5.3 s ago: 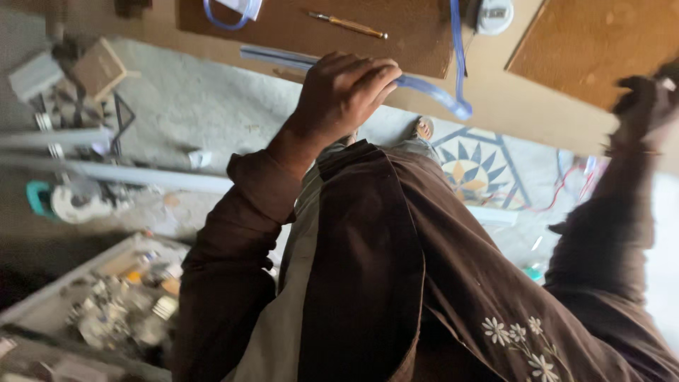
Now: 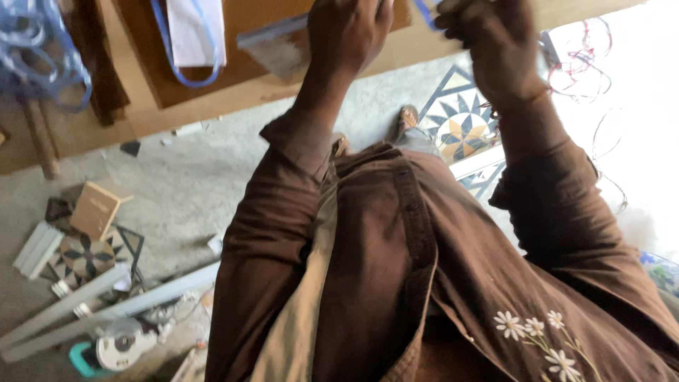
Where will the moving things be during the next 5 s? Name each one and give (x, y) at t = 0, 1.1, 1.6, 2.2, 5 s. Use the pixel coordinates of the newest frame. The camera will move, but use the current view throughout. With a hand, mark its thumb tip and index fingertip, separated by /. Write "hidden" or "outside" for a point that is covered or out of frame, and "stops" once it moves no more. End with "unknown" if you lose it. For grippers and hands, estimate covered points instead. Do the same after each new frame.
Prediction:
small textured glass pane: (297, 47) (305, 46) (248, 59) (325, 37) (342, 37)
long blue rubber edging strip: (426, 15) (388, 25) (348, 10) (326, 22) outside
yellow saw blade knife: hidden outside (347, 3) (352, 4) outside
left hand: outside/(375, 6) (374, 24)/outside (330, 17)/outside (280, 43)/(265, 38) (366, 13)/outside
right hand: (477, 18)/(470, 23) (384, 37)/(388, 9) (349, 47)/(348, 29) (382, 3)/outside outside

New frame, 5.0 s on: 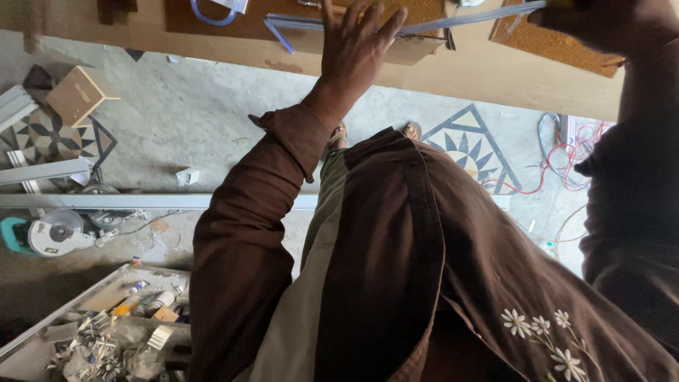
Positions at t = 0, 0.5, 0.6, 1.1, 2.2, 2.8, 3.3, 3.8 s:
long blue rubber edging strip: (446, 22) (461, 34) (461, 36) (476, 56) (470, 44) stops
yellow saw blade knife: (562, 4) (547, 15) (541, 20) hidden (553, 77) (449, 43) (445, 36) (442, 42)
left hand: (388, 28)/outside (416, 36)/(437, 4) (419, 41)/(441, 10) (427, 47)/(451, 26) (439, 40)/(437, 32) (436, 36)/(435, 27) stops
right hand: (535, 28)/(533, 11) (534, 38)/(547, 18) (528, 46)/(542, 31) outside/(674, 67) (533, 110)/(525, 102) (431, 102)/(452, 62) (423, 109)/(441, 65) (428, 99)/(445, 54)

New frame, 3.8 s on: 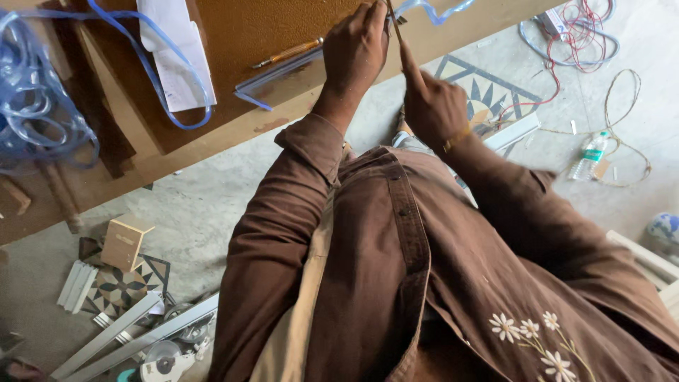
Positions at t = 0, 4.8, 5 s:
long blue rubber edging strip: (419, 5) hidden (302, 47)
yellow saw blade knife: (396, 23) (407, 31) (413, 5)
right hand: (411, 77)/(404, 31) (416, 44)/(417, 24) outside/(444, 0)

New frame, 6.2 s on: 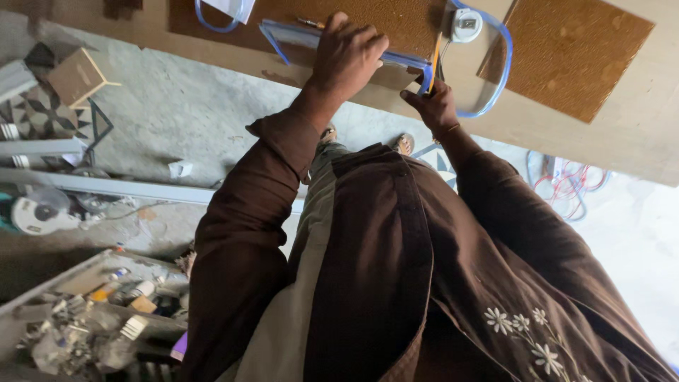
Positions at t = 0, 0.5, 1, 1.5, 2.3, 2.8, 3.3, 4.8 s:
small textured glass pane: (345, 58) (376, 50) (363, 66) (379, 65) (382, 72) (375, 59) (362, 56) (351, 48)
long blue rubber edging strip: (416, 64) (406, 38) (398, 58) (435, 61) (441, 54) (458, 57) (475, 74) (454, 110)
yellow saw blade knife: (435, 62) (429, 69) (416, 75) (600, 51) (555, 36) (575, 50) (543, 57) (445, 79)
left hand: (387, 56)/(384, 49) (352, 50)/(344, 39) (351, 58)/(348, 20) (345, 48)/(354, 10) (373, 60)/(385, 33) (407, 53)/(418, 27) (433, 63)/(466, 40) (446, 60)/(438, 53)
right hand: (398, 88)/(404, 64) (451, 65)/(459, 57) (429, 83)/(442, 61) (540, 82)/(539, 75) (518, 57)/(529, 34) (527, 75)/(528, 46) (520, 99)/(526, 58) (421, 128)/(443, 93)

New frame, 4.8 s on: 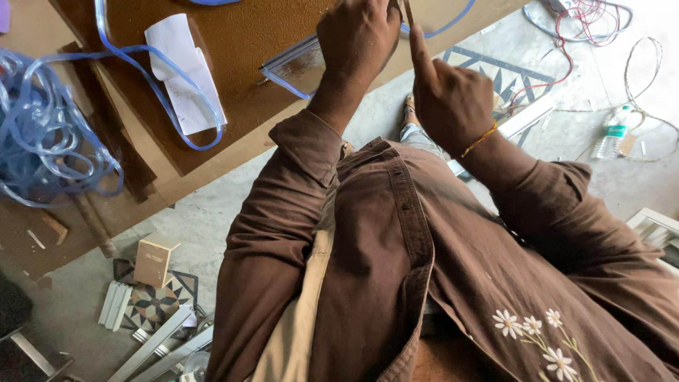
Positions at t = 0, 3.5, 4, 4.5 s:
long blue rubber edging strip: (435, 32) hidden hidden (417, 32)
yellow saw blade knife: (407, 13) hidden hidden outside
right hand: (422, 70)/(416, 24) (445, 44)/(414, 11) unknown

